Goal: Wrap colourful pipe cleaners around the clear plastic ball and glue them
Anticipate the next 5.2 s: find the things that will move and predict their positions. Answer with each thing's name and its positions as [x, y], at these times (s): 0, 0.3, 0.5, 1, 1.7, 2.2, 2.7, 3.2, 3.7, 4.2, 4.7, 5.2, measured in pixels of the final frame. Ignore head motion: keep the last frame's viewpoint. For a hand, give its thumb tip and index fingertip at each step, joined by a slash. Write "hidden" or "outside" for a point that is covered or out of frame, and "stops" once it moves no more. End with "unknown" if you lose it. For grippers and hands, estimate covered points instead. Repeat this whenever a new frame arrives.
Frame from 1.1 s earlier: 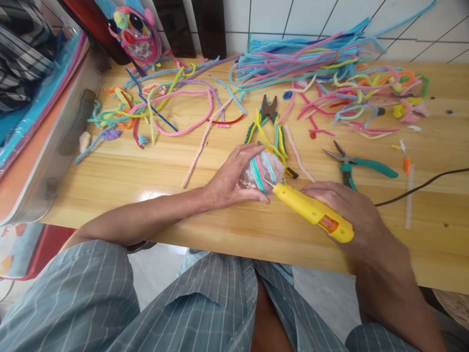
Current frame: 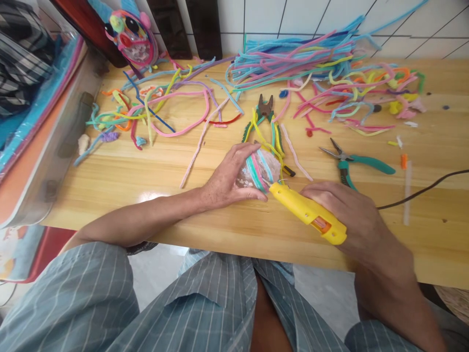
yellow hot glue gun: [309, 212] [308, 213] [308, 213] [308, 214] [307, 214] [312, 213] [314, 213] [314, 215] [312, 216] [315, 217] stops
right hand: [311, 208]/[300, 202] [311, 205]/[301, 202] [311, 205]/[300, 203] [311, 205]/[300, 203] [312, 205]/[302, 206] [315, 208]/[304, 205] [315, 207]/[302, 202] [316, 209]/[305, 207] [316, 210]/[298, 203] [318, 211]/[299, 207] [319, 211]/[307, 210] [317, 209]/[313, 213]

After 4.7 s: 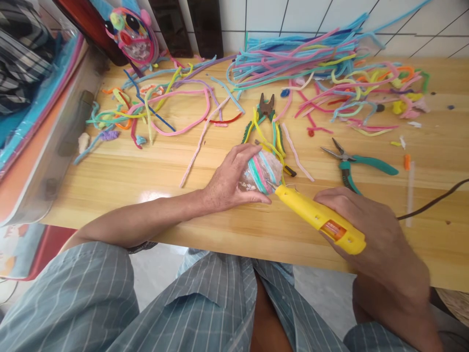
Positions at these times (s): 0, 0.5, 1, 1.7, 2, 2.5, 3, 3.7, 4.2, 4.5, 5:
right hand: [320, 212]/[308, 211] [319, 210]/[314, 214] [320, 209]/[317, 216] stops

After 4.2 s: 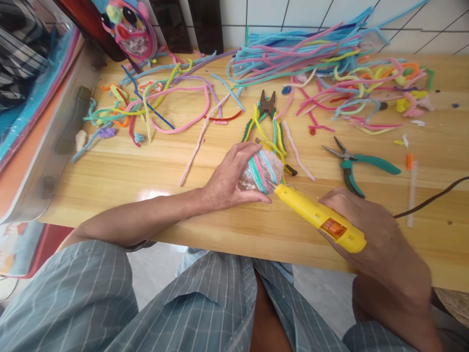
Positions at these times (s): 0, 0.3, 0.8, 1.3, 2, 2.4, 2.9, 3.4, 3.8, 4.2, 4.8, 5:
yellow hot glue gun: [322, 217] [322, 217] [321, 217] [321, 217] [321, 217] [320, 217] [321, 215] [437, 179] outside outside outside outside
left hand: [265, 212]/[265, 146] [265, 212]/[264, 146] [264, 211]/[264, 145] [265, 212]/[264, 146] [264, 210]/[264, 145] [265, 210]/[263, 145] [265, 211]/[264, 145] [265, 204]/[261, 145] [264, 195]/[261, 146] [263, 197]/[260, 147] [259, 202]/[260, 149] [261, 202]/[263, 147]
right hand: [320, 209]/[317, 219] [322, 208]/[318, 219] [321, 209]/[318, 219] [322, 208]/[319, 219] [322, 211]/[319, 221] [322, 209]/[320, 220] [321, 209]/[319, 219] [374, 180]/[376, 176] [468, 156]/outside outside [283, 173]/[283, 169] [272, 164]/[277, 162]

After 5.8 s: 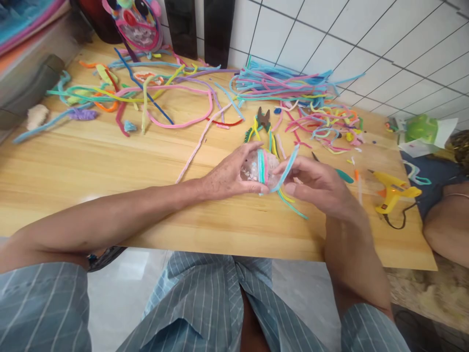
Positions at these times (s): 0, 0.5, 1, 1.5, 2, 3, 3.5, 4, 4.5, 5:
left hand: [264, 197]/[268, 144] [267, 206]/[277, 151] [266, 194]/[278, 153] [270, 195]/[278, 155] [268, 190]/[278, 154] [268, 190]/[276, 154] [267, 191]/[277, 154] [265, 194]/[277, 158] [265, 183]/[269, 150] [265, 181]/[267, 149]
right hand: [275, 187]/[275, 182] [270, 179]/[278, 175] [266, 173]/[274, 168] [265, 171]/[275, 168] [265, 164]/[276, 165] [265, 168]/[282, 145] [269, 170]/[270, 162] [268, 172]/[268, 164] [268, 181]/[267, 162] [267, 186]/[267, 162]

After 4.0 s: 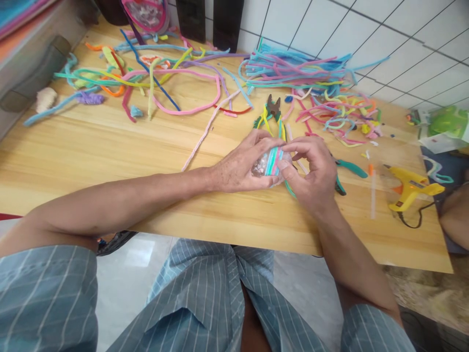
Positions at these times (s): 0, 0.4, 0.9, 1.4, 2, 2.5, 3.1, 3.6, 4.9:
clear plastic ball with pipe cleaner stripes: [270, 163] [270, 156] [269, 157] [270, 155] [272, 161] [274, 162] [271, 167] [272, 171] [273, 175]
left hand: [274, 185]/[288, 146] [275, 173]/[279, 139] [275, 171]/[277, 138] [275, 156]/[272, 137] [275, 142]/[282, 154] unknown
right hand: [278, 161]/[279, 153] [277, 171]/[278, 150] [276, 177]/[278, 151] [274, 178]/[280, 150] [279, 176]/[284, 150] [278, 178]/[283, 154] [276, 182]/[281, 156] stops

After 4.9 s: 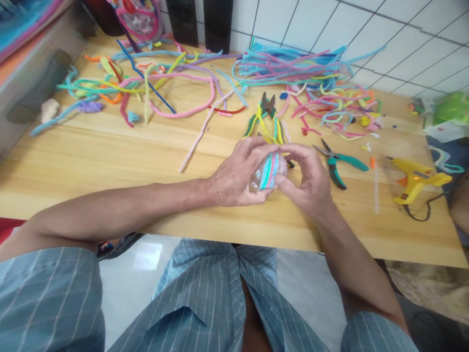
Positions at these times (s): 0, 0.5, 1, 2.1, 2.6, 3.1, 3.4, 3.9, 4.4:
left hand: [267, 190]/[280, 149] [272, 179]/[283, 146] [272, 172]/[281, 146] [273, 173]/[276, 145] [272, 173]/[276, 145] [273, 181]/[277, 148] [273, 186]/[278, 149] [272, 178]/[278, 153] [270, 173]/[274, 153]
right hand: [271, 178]/[277, 150] [266, 178]/[276, 144] [266, 178]/[275, 142] [260, 191]/[269, 142] [261, 188]/[269, 141] [258, 191]/[273, 142] [258, 192]/[275, 142] [258, 193]/[274, 144] [259, 188]/[273, 146]

